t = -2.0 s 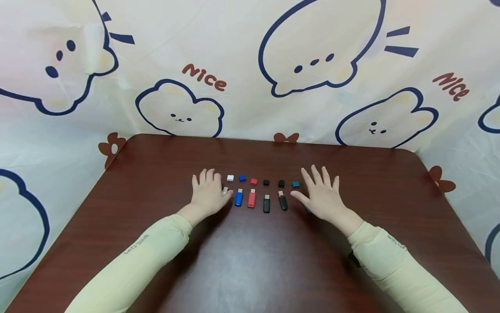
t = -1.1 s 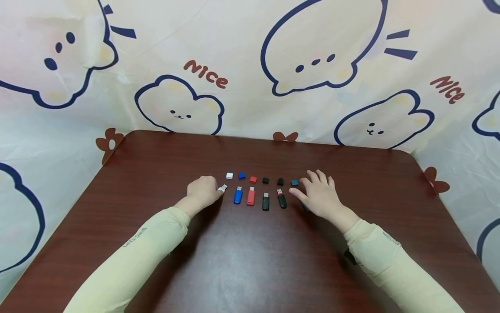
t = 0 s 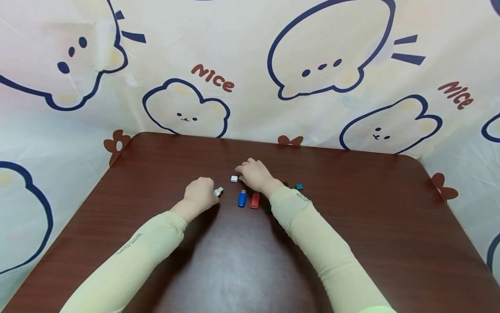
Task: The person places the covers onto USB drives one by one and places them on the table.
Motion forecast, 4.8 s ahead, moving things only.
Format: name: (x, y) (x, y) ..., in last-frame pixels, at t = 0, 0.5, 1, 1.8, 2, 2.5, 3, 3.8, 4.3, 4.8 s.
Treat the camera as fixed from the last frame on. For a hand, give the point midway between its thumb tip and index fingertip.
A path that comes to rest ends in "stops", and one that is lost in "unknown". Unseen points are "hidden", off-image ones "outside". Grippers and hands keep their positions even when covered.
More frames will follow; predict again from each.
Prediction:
white USB drive: (216, 193) (215, 195) (215, 194) (223, 189) (230, 186) (236, 185) (238, 186) (241, 187) stops
white USB cap: (234, 178) (233, 180) (233, 178) (248, 173) (249, 177) (254, 179) (253, 181) (251, 184) stops
left hand: (207, 198) (205, 199) (205, 197) (217, 193) (225, 190) (233, 189) (235, 190) (238, 190) stops
right hand: (232, 175) (228, 179) (230, 176) (242, 172) (244, 176) (248, 176) (248, 179) (246, 181) (249, 183) (249, 184)

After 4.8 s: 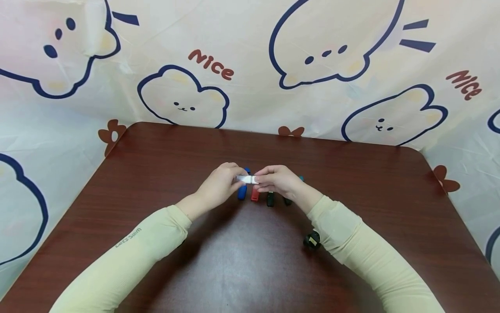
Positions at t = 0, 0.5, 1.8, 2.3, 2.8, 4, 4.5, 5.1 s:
white USB drive: (244, 179) (246, 180) (247, 182) (248, 183) hidden (246, 184) (235, 180) (216, 176)
white USB cap: (255, 179) (256, 181) (257, 183) (258, 183) (258, 183) (255, 185) (245, 178) (221, 174)

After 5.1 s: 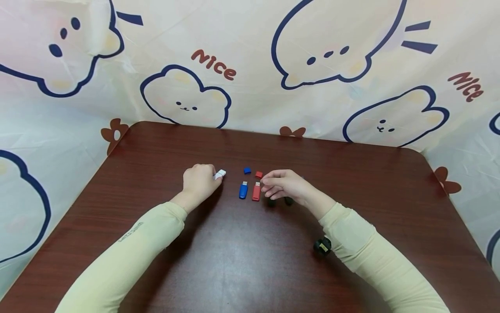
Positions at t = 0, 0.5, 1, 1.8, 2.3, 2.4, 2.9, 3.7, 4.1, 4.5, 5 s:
blue USB drive: (243, 190) (243, 190) (243, 190) (243, 190) (239, 185) (238, 186) (224, 182) stops
left hand: (212, 179) (208, 183) (211, 181) (229, 183) (235, 189) (234, 190) (223, 186) (221, 187) (220, 187) (221, 186) (224, 185)
right hand: (258, 181) (258, 182) (260, 182) (262, 182) (263, 181) (263, 180) (250, 174) (239, 171) stops

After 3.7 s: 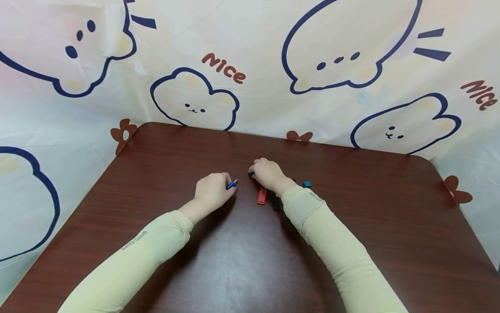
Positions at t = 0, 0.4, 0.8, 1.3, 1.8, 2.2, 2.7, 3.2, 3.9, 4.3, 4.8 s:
blue USB drive: (230, 185) (230, 185) (231, 183) (233, 184) (236, 183) (238, 182) (241, 182) (245, 182) stops
blue USB cap: (252, 174) (252, 174) (252, 175) (255, 173) (255, 175) (259, 176) (259, 178) stops
left hand: (227, 189) (227, 189) (228, 189) (230, 187) (234, 186) (235, 186) (236, 186) (242, 184) stops
right hand: (246, 174) (247, 175) (248, 176) (249, 175) (249, 177) (252, 178) stops

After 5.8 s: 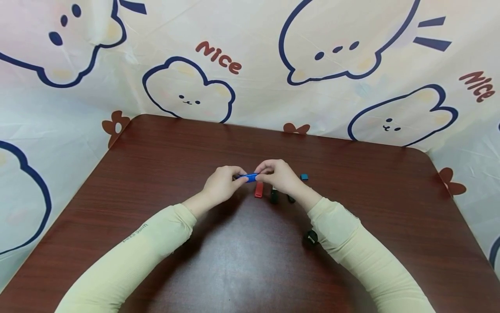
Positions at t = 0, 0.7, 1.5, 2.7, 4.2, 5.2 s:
blue USB cap: (255, 177) (255, 176) (257, 176) (256, 177) (244, 174) hidden
left hand: (243, 179) (244, 178) (245, 177) (245, 182) (233, 179) (227, 181)
right hand: (250, 176) (251, 176) (252, 175) (252, 176) (260, 172) (265, 172)

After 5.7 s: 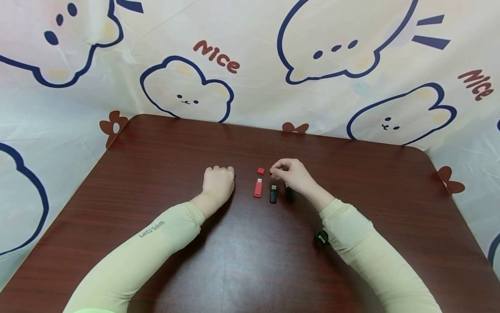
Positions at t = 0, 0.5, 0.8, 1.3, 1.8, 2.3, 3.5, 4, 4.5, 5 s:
red USB cap: (260, 170) (260, 170) (260, 170) (259, 170) (258, 169) (261, 170) (274, 167) (274, 167) (278, 167) (279, 167)
left hand: (225, 181) (225, 181) (225, 182) (226, 182) (227, 182) (237, 185) (251, 188) (249, 188) (249, 190) (245, 188)
right hand: (266, 171) (263, 166) (257, 167) (254, 169) (253, 171) (257, 170) (268, 169) (268, 169) (271, 169) (273, 169)

